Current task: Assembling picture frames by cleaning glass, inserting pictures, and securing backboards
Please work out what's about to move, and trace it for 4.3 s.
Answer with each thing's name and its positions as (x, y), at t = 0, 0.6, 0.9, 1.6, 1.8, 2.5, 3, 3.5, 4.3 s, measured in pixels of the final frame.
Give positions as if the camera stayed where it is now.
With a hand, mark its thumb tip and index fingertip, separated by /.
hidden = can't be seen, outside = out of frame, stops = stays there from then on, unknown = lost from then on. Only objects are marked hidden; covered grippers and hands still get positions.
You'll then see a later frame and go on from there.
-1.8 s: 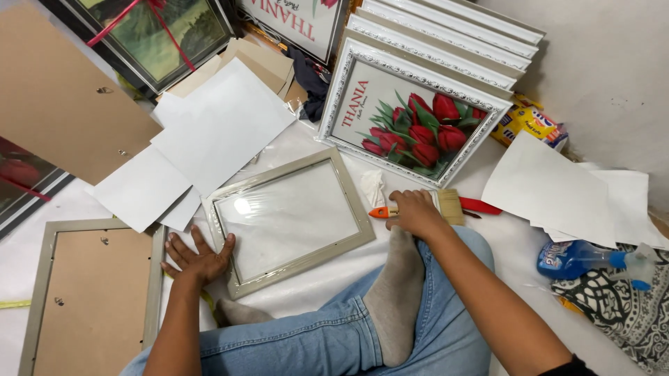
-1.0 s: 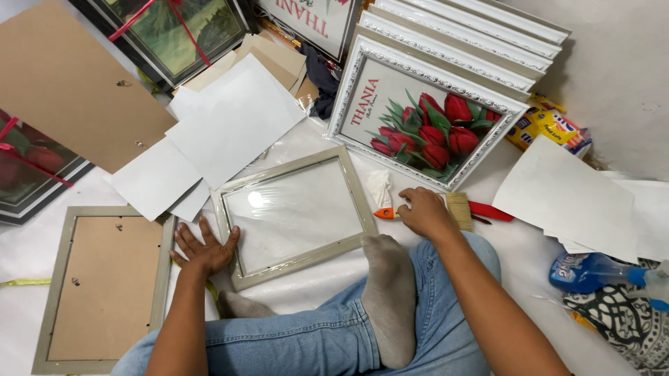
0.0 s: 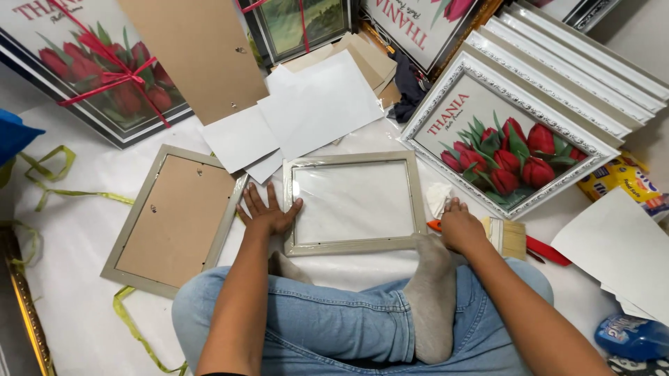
crumpled white tissue: (439, 196) (434, 197) (376, 173) (383, 178) (385, 179) (396, 206) (472, 197) stops
white paper sheet: (321, 104) (321, 104) (321, 104) (314, 103) (310, 101) (299, 93) (302, 99) stops
left hand: (300, 198)/(268, 185) (305, 181)/(287, 170) (303, 170)/(290, 156) (308, 174)/(286, 157) (306, 172)/(279, 152) (299, 163)/(272, 144) (298, 167)/(282, 153) (307, 174)/(290, 156) (302, 163)/(275, 139)
right hand: (442, 227)/(449, 207) (435, 229)/(446, 215) (369, 159)/(375, 148) (361, 143)/(358, 135) (392, 173)/(390, 162) (400, 200)/(398, 194) (378, 166)/(385, 147) (213, 177)/(220, 192) (385, 72)/(387, 76)

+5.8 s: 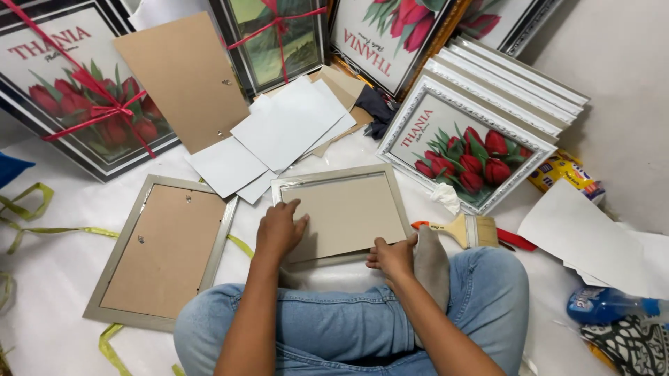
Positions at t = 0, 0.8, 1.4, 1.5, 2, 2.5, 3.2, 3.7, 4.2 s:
clear plastic sheet: (330, 142) (330, 142) (330, 142) (330, 142) (330, 142) (330, 142) (354, 163) (329, 194) (344, 199)
left hand: (305, 220)/(297, 202) (342, 268)/(332, 237) (339, 268)/(330, 242) (339, 268)/(331, 242) (336, 231)/(301, 201) (259, 171)/(214, 162) (255, 167)/(217, 162) (321, 204)/(336, 178) (319, 225)/(322, 222)
right hand: (380, 240)/(417, 236) (358, 258)/(370, 232) (354, 258)/(368, 231) (354, 259)/(369, 232) (367, 217)/(381, 188) (347, 204)/(364, 169) (356, 145)/(356, 141) (352, 224)/(355, 222) (375, 232)/(368, 218)

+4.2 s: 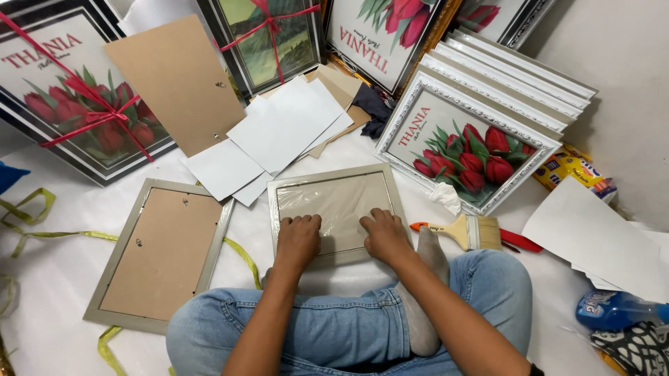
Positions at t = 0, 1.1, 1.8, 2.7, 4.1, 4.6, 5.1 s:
brown backboard with metal hangers: (176, 84) (176, 84) (176, 84) (176, 84) (175, 82) (177, 96) (176, 107)
clear plastic sheet: (337, 206) (335, 207) (340, 211) (337, 212) (332, 227) stops
left hand: (313, 233)/(315, 230) (320, 245)/(314, 237) (340, 212)/(313, 192) (340, 237)/(317, 211) (214, 134)/(194, 130) (148, 117)/(150, 123) (139, 109)/(137, 105)
right hand: (370, 238)/(363, 223) (369, 233)/(372, 237) (339, 203)/(357, 181) (347, 229)/(356, 203) (342, 218)/(350, 209) (351, 213)/(356, 202) (353, 210)/(358, 199)

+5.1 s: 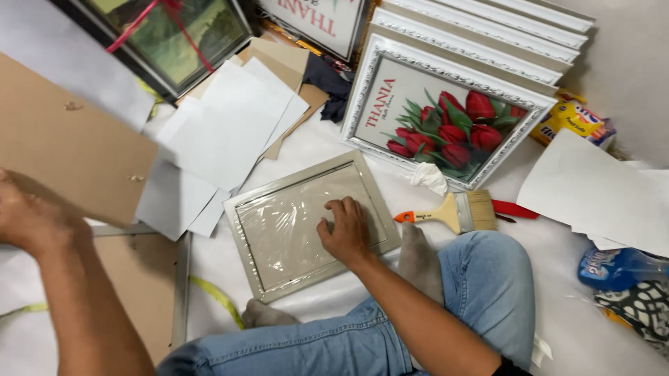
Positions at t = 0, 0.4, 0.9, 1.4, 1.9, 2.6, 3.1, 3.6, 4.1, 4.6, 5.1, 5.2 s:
brown backboard with metal hangers: (65, 141) (202, 215) (270, 195) (279, 220) (280, 213) (289, 233) (294, 231) (300, 230) (301, 233) (298, 228) stops
left hand: outside (169, 263)/(176, 263) (335, 279)/(316, 247) (326, 277)/(324, 262) (324, 281)/(324, 265) (326, 285)/(323, 259) (324, 284)/(324, 262) (340, 291)/(325, 257) (366, 256)/(327, 236) (378, 238)/(320, 216) (381, 232)/(326, 215) (381, 232)/(327, 214)
right hand: (323, 222)/(326, 208) (330, 192)/(318, 192) (346, 185)/(331, 171) (318, 187)/(312, 176) (305, 190)/(284, 165) (305, 216)/(295, 183) (341, 227)/(359, 199) (362, 225)/(367, 206) (371, 224)/(362, 211) (372, 202)/(369, 198) (360, 204)/(371, 204) (361, 204)/(370, 204)

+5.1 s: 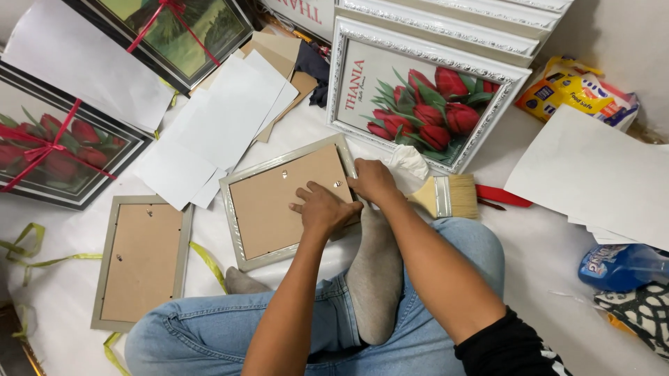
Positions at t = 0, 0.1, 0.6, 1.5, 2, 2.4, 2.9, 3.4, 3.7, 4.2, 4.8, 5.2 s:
left hand: (362, 205)/(314, 190) (362, 204)/(315, 189) (357, 203)/(309, 187) (347, 218)/(315, 187) (254, 236)/(227, 222) (255, 234)/(237, 221) (267, 250)/(236, 225) (270, 256)/(254, 229) (270, 247)/(256, 217) (260, 238)/(255, 217) (253, 230)/(242, 184) (258, 234)/(248, 186)
right hand: (348, 179)/(361, 179) (349, 179)/(360, 179) (349, 181)/(359, 180) (351, 185)/(361, 179) (359, 185)/(351, 183) (357, 188)/(348, 181) (358, 192)/(348, 183) (337, 234)/(332, 214) (335, 229)/(328, 203) (325, 219)/(318, 189) (328, 207)/(313, 157) (328, 206)/(314, 158)

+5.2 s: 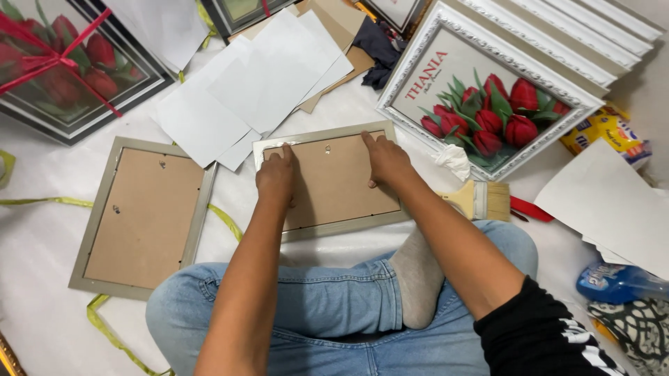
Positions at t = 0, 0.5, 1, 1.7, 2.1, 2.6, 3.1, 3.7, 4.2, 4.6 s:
white paper sheet with printed underside: (606, 201) (606, 201) (667, 217) outside outside outside outside (660, 223) (606, 206) (606, 206)
left hand: (286, 200)/(283, 147) (291, 198)/(284, 157) (289, 195)/(279, 159) (283, 193)/(277, 156) (280, 192)/(273, 153) (279, 198)/(274, 152) (276, 202)/(271, 157) (277, 204)/(272, 158) (290, 201)/(274, 161) (274, 206)/(253, 200)
right hand: (370, 186)/(365, 134) (503, 182)/(506, 177) (558, 233)/(598, 212) (554, 236)/(589, 215) (550, 234)/(589, 225) (555, 236)/(599, 228) (556, 236)/(583, 222) (555, 240)/(571, 220) (534, 203)/(541, 194) (432, 190)/(439, 180)

